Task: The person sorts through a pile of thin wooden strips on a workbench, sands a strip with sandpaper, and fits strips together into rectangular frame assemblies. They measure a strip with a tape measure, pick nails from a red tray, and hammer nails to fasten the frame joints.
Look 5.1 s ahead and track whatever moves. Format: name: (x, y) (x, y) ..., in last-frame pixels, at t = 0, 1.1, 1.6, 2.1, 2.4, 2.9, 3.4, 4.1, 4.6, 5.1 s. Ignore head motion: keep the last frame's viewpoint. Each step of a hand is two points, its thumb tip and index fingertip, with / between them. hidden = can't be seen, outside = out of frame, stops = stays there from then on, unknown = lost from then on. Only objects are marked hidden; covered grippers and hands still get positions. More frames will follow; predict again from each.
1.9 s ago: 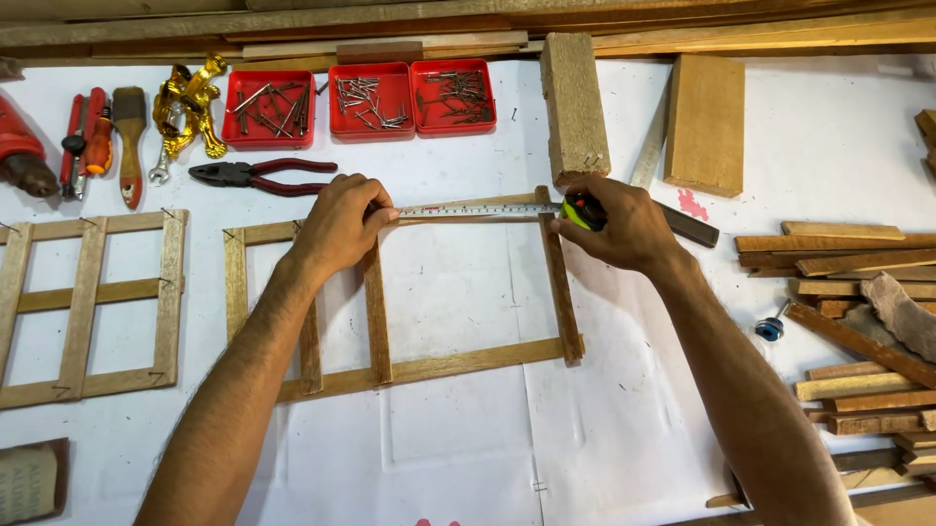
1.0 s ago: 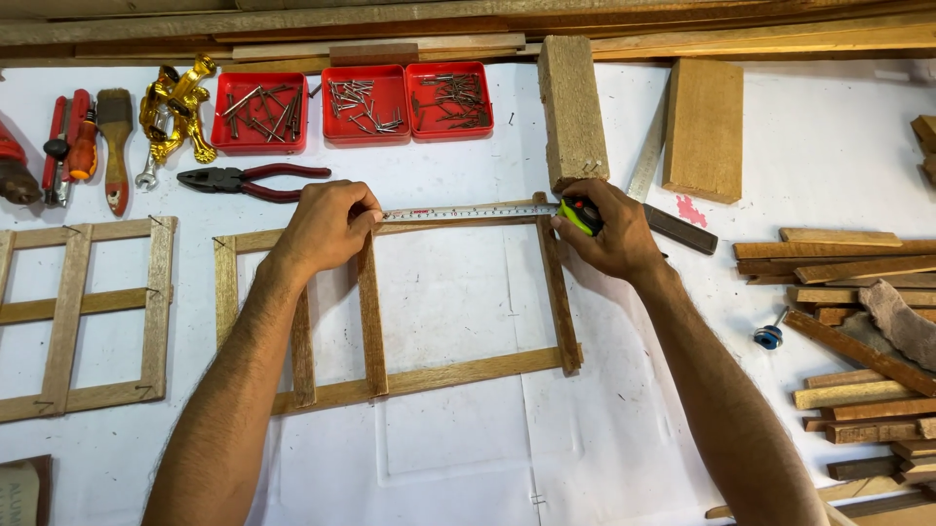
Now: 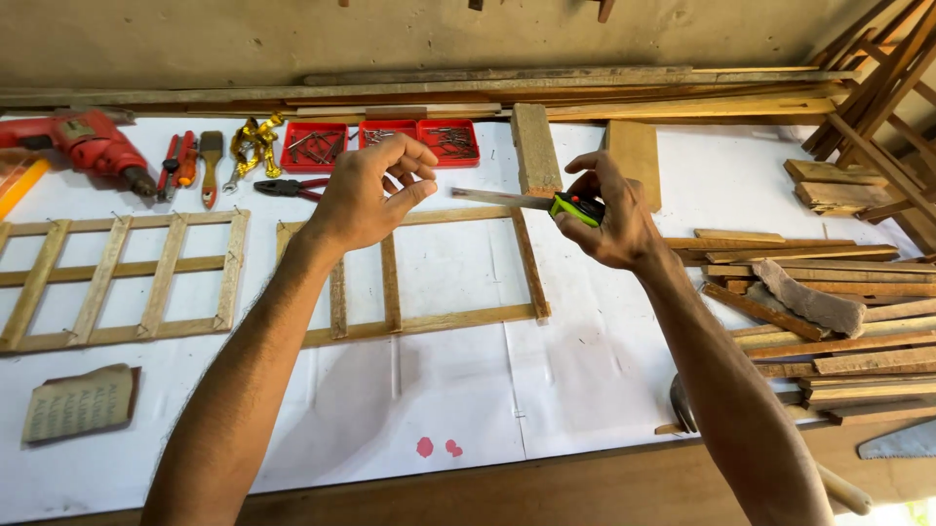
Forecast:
black and green tape measure: (578, 209) (196, 325) (189, 359) (179, 365) stops
dark brown wooden strip: (529, 263) (529, 263) (529, 263) (529, 263) (529, 263) (529, 263) (513, 247) (514, 253) (515, 255) (508, 266)
left hand: (433, 187)/(428, 169) (154, 363)/(137, 344) (152, 387)/(129, 369) (271, 266)/(258, 256) (406, 230)/(396, 220) (472, 218)/(468, 197) (488, 204)/(484, 194) (490, 203)/(487, 196) (491, 205)/(487, 196) (500, 201)/(499, 186)
right hand: (564, 210)/(573, 170) (173, 385)/(163, 313) (183, 407)/(147, 339) (311, 270)/(315, 238) (440, 233)/(451, 209) (516, 214)/(530, 211) (504, 223)/(514, 216) (506, 227)/(517, 220) (507, 231)/(517, 223) (539, 233)/(551, 225)

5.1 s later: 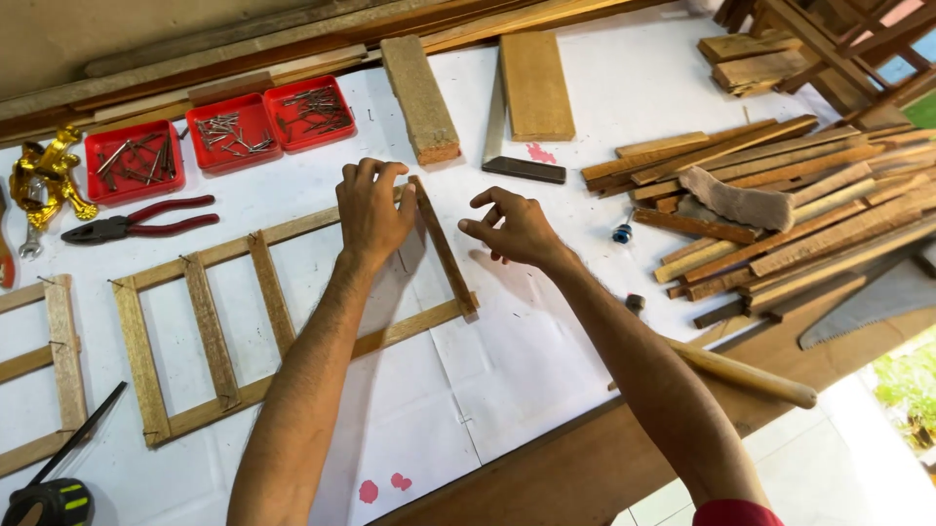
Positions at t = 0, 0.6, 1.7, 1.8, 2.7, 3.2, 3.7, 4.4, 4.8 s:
claw hammer with wooden handle: (717, 364) (717, 364) (717, 364) (717, 364) (717, 364) (717, 364) (717, 364) (717, 364) (680, 363)
small metal nail: hidden hidden hidden hidden (334, 116) (376, 151) (482, 252) (659, 250) (630, 268)
left hand: (410, 189)/(404, 171) (407, 187)/(398, 177) (309, 163)/(308, 154) (305, 165)/(310, 155) (324, 120)/(318, 104) (356, 150)/(370, 145) (487, 288)/(471, 254) (661, 256)/(661, 251) (628, 272)/(634, 271)
right hand: (465, 225)/(478, 207) (485, 212)/(493, 187) (354, 147)/(344, 138) (355, 145)/(345, 136) (343, 115)/(344, 120) (396, 148)/(389, 165) (493, 243)/(492, 249) (663, 327)/(664, 305) (637, 370)/(638, 340)

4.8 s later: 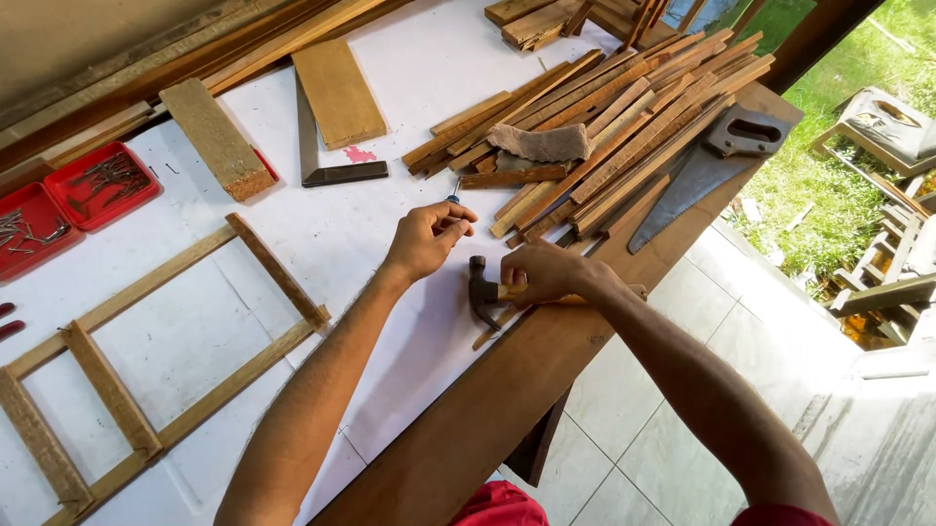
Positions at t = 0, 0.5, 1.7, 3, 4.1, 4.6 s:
claw hammer with wooden handle: (553, 294) (470, 243) (328, 226) (319, 228) (361, 243) (270, 222)
dark brown wooden strip: (278, 272) (278, 272) (278, 272) (297, 305) stops
small metal nail: (468, 221) (337, 221) (211, 239) (236, 240) (250, 243) (250, 244)
left hand: (467, 225)/(475, 223) (337, 230)/(342, 222) (205, 239)/(211, 237) (226, 235)/(230, 236) (249, 242)/(246, 243) (249, 245)/(249, 247)
right hand: (513, 314)/(511, 286) (437, 229)/(446, 233) (304, 214)/(306, 205) (314, 233)/(314, 217) (335, 253)/(335, 232) (256, 214)/(261, 207)

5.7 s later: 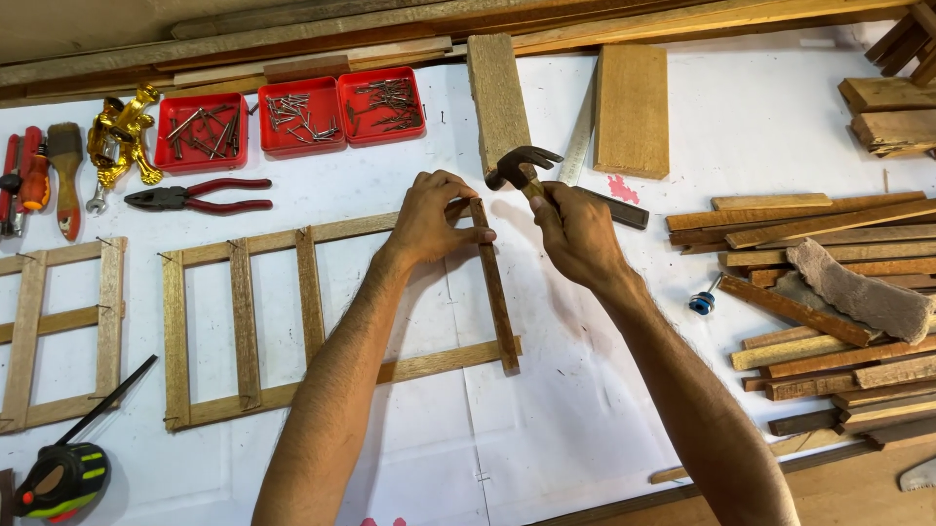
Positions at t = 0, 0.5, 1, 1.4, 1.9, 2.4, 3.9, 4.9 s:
claw hammer with wooden handle: (562, 222) (556, 215) (558, 217) (558, 219) (549, 228) (550, 234) (785, 430) (808, 441)
dark brown wooden strip: (494, 286) (492, 289) (490, 287) (490, 287) (494, 288) (493, 290) (481, 300) (481, 300)
left hand: (496, 247)/(473, 203) (492, 242)/(472, 203) (493, 241)/(472, 205) (492, 237)/(471, 206) (498, 235)/(469, 210) (495, 235)/(472, 208) (730, 420)/(763, 335) (343, 316)/(302, 269)
right hand: (536, 200)/(538, 196) (532, 198)/(534, 200) (532, 198)/(535, 200) (530, 199)/(532, 202) (519, 205)/(521, 205) (520, 213)/(522, 213) (789, 385)/(804, 364) (479, 305)/(505, 266)

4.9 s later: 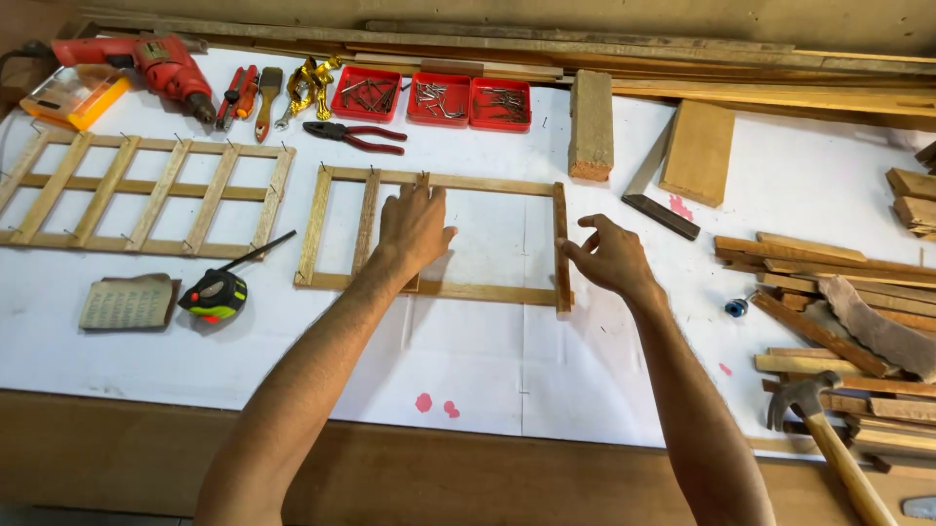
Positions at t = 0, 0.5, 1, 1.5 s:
ladder-like wooden frame with open section: (433, 235) (431, 221) (429, 208) (428, 193)
dark brown wooden strip: (562, 250) (555, 233) (549, 220) (550, 205)
left hand: (453, 232)/(434, 190) (426, 207)/(403, 190) (435, 196)/(410, 169) (551, 279)/(551, 242)
right hand: (560, 246)/(584, 227) (551, 237)/(565, 223) (549, 219)/(561, 211) (560, 272)/(562, 233)

